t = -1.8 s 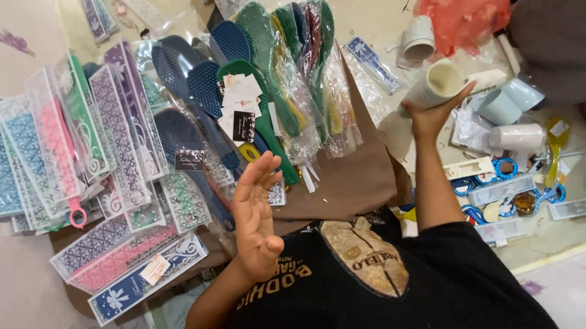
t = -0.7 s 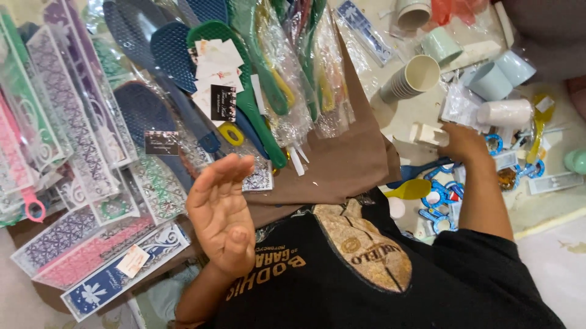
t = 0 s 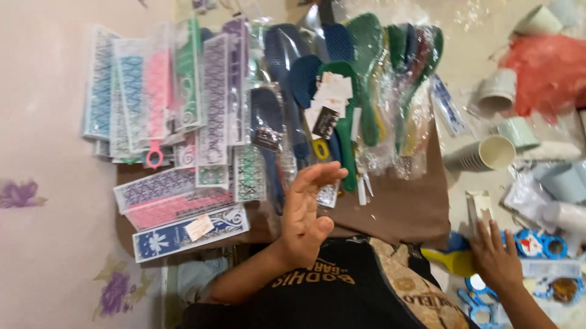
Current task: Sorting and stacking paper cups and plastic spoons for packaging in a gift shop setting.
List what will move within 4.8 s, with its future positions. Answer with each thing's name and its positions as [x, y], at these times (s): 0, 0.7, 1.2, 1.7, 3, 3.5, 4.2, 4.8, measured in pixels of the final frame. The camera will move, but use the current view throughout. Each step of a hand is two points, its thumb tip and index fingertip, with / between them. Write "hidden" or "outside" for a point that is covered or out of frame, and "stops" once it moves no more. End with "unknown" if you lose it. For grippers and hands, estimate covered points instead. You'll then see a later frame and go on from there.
long white plastic holder: [481, 218] [480, 232] stops
yellow rice spoon: [451, 261] [439, 258] [439, 266] [422, 201] [264, 166] [378, 64] [366, 88] [354, 82]
blue rice spoon: [455, 243] [437, 247] [429, 252] [461, 181] [354, 51] stops
green rice spoon with label cards: [341, 111] [341, 111] [341, 111] [341, 111] [341, 111] [341, 111] [325, 154] [328, 150]
left hand: [329, 217]/[321, 168] [308, 220]/[300, 172] [307, 220]/[299, 173] [322, 221]/[332, 186] [309, 214]/[306, 192] [329, 224]/[307, 178] [341, 224]/[340, 183] [348, 228]/[350, 190]
right hand: [476, 257]/[472, 236] [450, 268]/[451, 242] [453, 270]/[445, 259] [471, 213]/[468, 191] [340, 190]/[332, 151] [401, 160]/[401, 124] [390, 131]/[389, 107] [386, 120]/[382, 90]

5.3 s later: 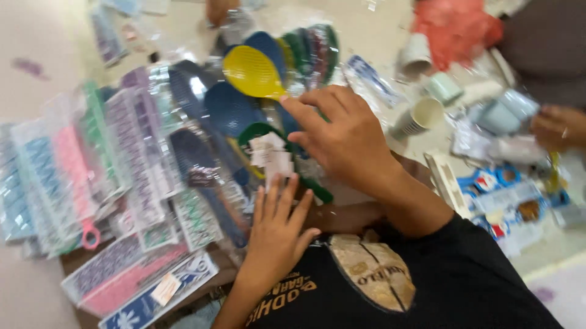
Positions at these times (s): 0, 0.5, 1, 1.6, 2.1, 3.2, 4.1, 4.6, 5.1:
long white plastic holder: [446, 183] [447, 175] [509, 142] [492, 171] [474, 201] stops
blue rice spoon in clear bag: [205, 178] [205, 178] [205, 178] [205, 178] [205, 178] [205, 178] [205, 178] [176, 153] [195, 172]
left hand: [318, 230]/[309, 190] [324, 222]/[315, 187] [326, 219]/[316, 185] [319, 218]/[307, 185] [233, 239]/[225, 219] [215, 244]/[187, 207] [229, 258]/[222, 220] [220, 242]/[227, 226] [218, 262]/[212, 238]
right hand: [294, 132]/[289, 98] [445, 169]/[460, 151] [480, 161]/[510, 151] [488, 188]/[519, 178] [466, 177]/[469, 171] [334, 172]/[331, 170] [437, 175]/[441, 154] [436, 166]/[448, 160] [459, 200]/[468, 179]

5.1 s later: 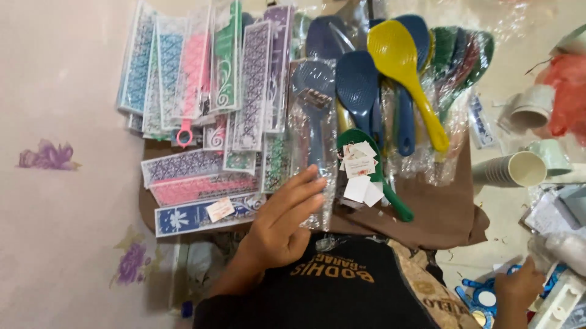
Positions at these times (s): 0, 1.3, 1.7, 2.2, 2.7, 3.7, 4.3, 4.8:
blue rice spoon in clear bag: [314, 123] [306, 83] [299, 81] [276, 94] [305, 95] [311, 100] [315, 97] [313, 96]
blue cartoon hand mirror: hidden hidden [373, 247] [385, 241] [388, 219] [354, 179] stops
left hand: [307, 221]/[323, 199] [298, 195]/[301, 165] [288, 188]/[275, 179] [330, 182]/[344, 161] [339, 193]/[340, 187] [347, 213]/[355, 212] [343, 215]/[352, 216] [350, 219]/[354, 222]
right hand: [507, 276]/[530, 262] outside/[557, 209] [390, 235]/[393, 229] [404, 231]/[401, 229] [419, 222]/[425, 221] [373, 208]/[370, 196] [360, 213]/[364, 193] [364, 209]/[368, 195]

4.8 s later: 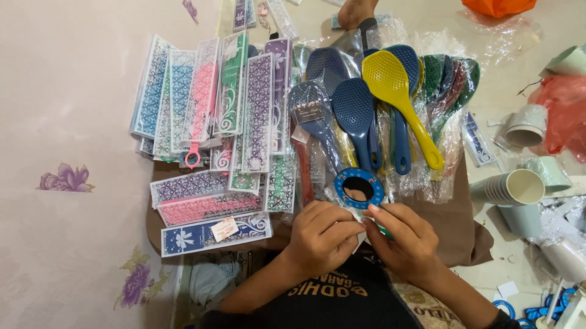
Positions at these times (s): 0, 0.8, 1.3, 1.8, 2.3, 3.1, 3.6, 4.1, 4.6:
blue rice spoon in clear bag: [319, 125] [323, 126] [328, 123] [328, 121] [326, 119] [325, 125] [323, 126] [310, 133] [304, 138]
blue cartoon hand mirror: [359, 189] [387, 175] [388, 175] [396, 224] [429, 240] [399, 225] [387, 212] [376, 202] [378, 223]
left hand: [356, 228]/[360, 228] [370, 228]/[375, 223] [376, 215]/[368, 215] [378, 216]/[370, 214] [377, 210]/[375, 213] [378, 225]/[369, 230] [373, 223]/[373, 229] [387, 235]/[386, 242] [380, 197]/[388, 194]
right hand: [368, 221]/[371, 205] [393, 211]/[401, 194] [398, 212]/[406, 199] [431, 244]/[443, 248] [482, 264]/[478, 245] [430, 248]/[439, 238] [408, 241]/[421, 236] [389, 245]/[402, 231] [413, 289]/[398, 248]

